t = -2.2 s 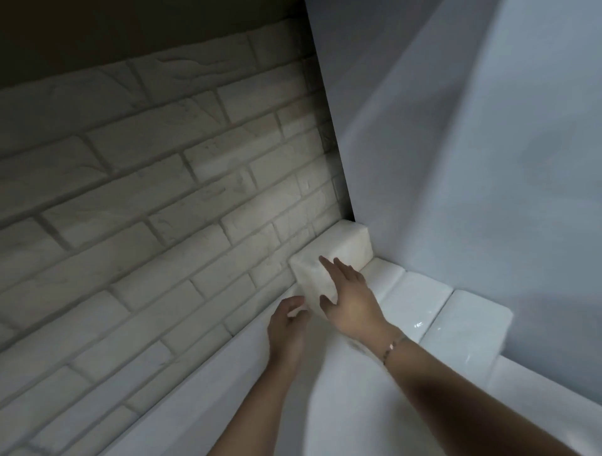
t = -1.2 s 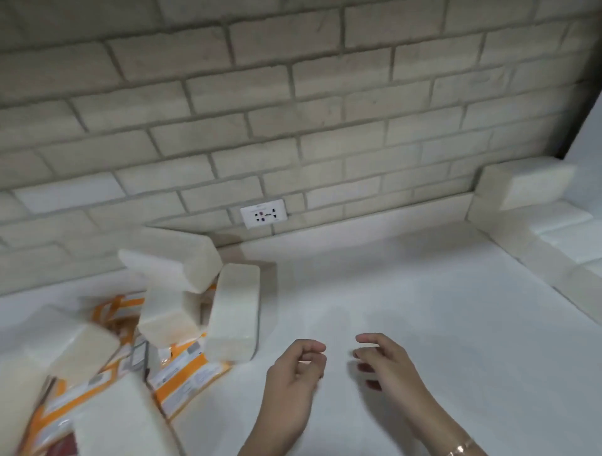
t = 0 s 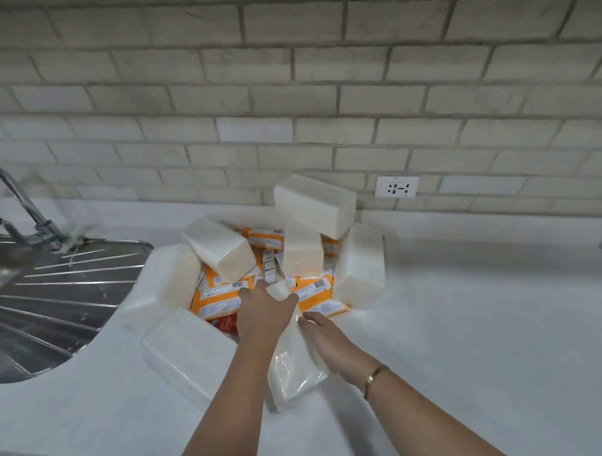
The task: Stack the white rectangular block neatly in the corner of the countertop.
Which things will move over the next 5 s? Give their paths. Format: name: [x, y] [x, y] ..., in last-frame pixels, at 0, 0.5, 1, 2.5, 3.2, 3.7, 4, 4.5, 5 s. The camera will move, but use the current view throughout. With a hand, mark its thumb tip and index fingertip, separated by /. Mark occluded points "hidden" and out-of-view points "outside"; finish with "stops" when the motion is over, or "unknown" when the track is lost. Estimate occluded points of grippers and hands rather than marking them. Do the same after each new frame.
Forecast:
white plastic-wrapped block: [292, 350] [327, 306] [423, 319] outside outside outside outside stops
left hand: [293, 295]/[266, 286] [296, 293]/[277, 288] [390, 301]/[382, 286] outside outside outside outside [438, 257]/[445, 255] [338, 280]/[341, 274]
right hand: [301, 318]/[296, 317] [385, 317]/[366, 321] [486, 318]/[462, 318] outside outside outside outside [522, 267]/[525, 242] [388, 281]/[389, 263]

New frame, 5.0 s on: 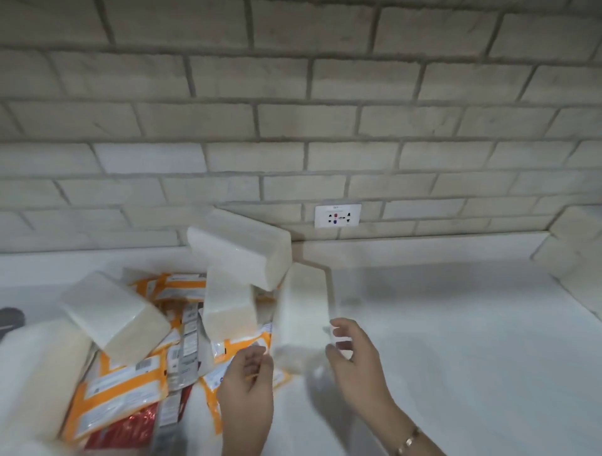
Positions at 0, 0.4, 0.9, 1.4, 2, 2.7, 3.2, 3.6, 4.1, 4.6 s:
white plastic-wrapped block: [302, 317] [301, 310] [329, 349] [356, 353] [402, 363] [544, 311] outside outside outside outside
left hand: [266, 357]/[269, 350] [288, 314]/[276, 309] [337, 373]/[324, 346] [337, 367]/[359, 368] [392, 355]/[380, 357] [588, 305]/[554, 299] outside outside outside outside
right hand: [328, 349]/[327, 326] [294, 315]/[305, 313] [347, 363]/[348, 339] [391, 342]/[411, 322] [452, 343]/[458, 342] outside outside outside outside outside

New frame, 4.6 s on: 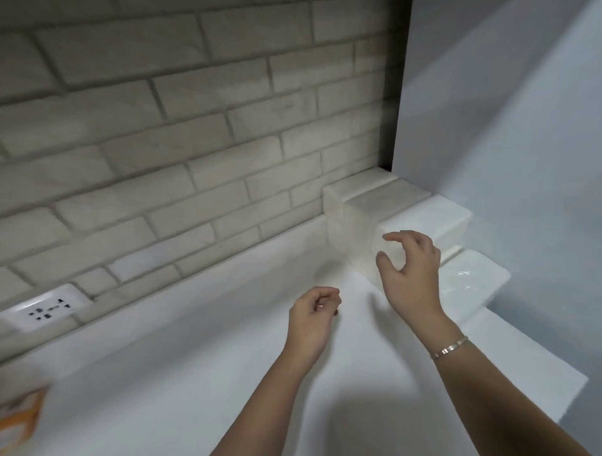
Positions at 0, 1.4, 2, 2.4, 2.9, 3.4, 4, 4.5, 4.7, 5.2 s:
white plastic-wrapped block: hidden hidden hidden hidden outside [230, 389] [411, 320] [437, 287] [441, 274] [449, 259]
left hand: [337, 301]/[342, 297] outside unknown
right hand: [382, 255]/[382, 239] outside outside outside outside [214, 423]/[238, 387] [426, 330]/[447, 317] [435, 286]/[466, 261] [443, 269]/[472, 247] [449, 251]/[476, 233]

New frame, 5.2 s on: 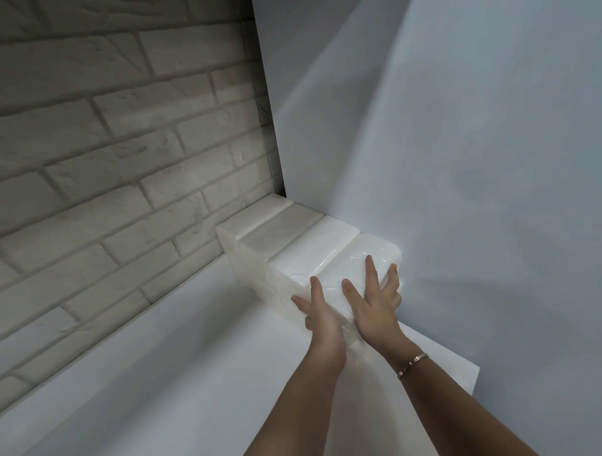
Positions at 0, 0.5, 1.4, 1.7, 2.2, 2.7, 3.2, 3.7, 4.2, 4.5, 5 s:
white plastic-wrapped block: [359, 275] [345, 289] stops
white plastic-wrapped block: hidden hidden hidden hidden hidden hidden hidden outside [121, 363] [178, 241] [227, 200]
left hand: [306, 274]/[295, 292] [238, 344]/[255, 338] unknown
right hand: [346, 281]/[368, 255] [334, 283]/[345, 260] unknown

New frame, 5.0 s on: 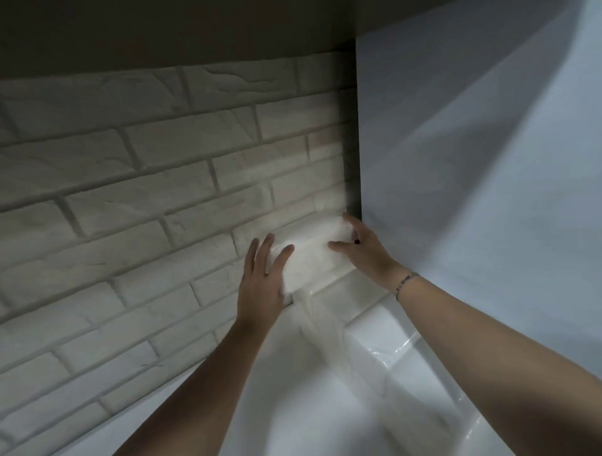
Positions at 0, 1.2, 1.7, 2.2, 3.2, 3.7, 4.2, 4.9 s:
white plastic-wrapped block: [309, 250] [325, 252] [326, 255] [328, 247] stops
left hand: [268, 282]/[285, 247] [326, 269]/[302, 267] [320, 289]/[302, 283] [254, 387]/[264, 383] outside unknown
right hand: [329, 243]/[343, 217] [341, 264]/[335, 236] [346, 266]/[338, 234] [321, 337]/[316, 329] outside unknown

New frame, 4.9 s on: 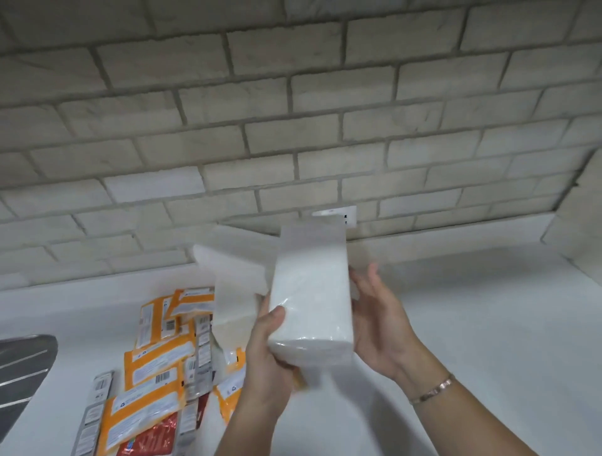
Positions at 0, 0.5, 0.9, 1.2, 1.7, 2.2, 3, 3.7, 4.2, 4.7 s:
white plastic-wrapped block: [312, 290] [474, 279] outside outside outside outside outside outside hidden hidden
white plastic-wrapped block: [237, 256] [237, 256] [237, 256] [237, 256] [237, 256] [237, 256] [237, 256] [237, 256] [237, 256] [252, 257]
left hand: [298, 312]/[302, 295] [462, 277]/[444, 286] [586, 281]/[597, 229] outside outside outside outside [540, 242]/[566, 238] [369, 309]/[376, 310] [270, 293]/[287, 301]
right hand: [355, 267]/[332, 269] [490, 279]/[505, 262] outside outside outside outside outside [597, 231]/[601, 222] [411, 302]/[408, 293] [269, 270]/[290, 231]

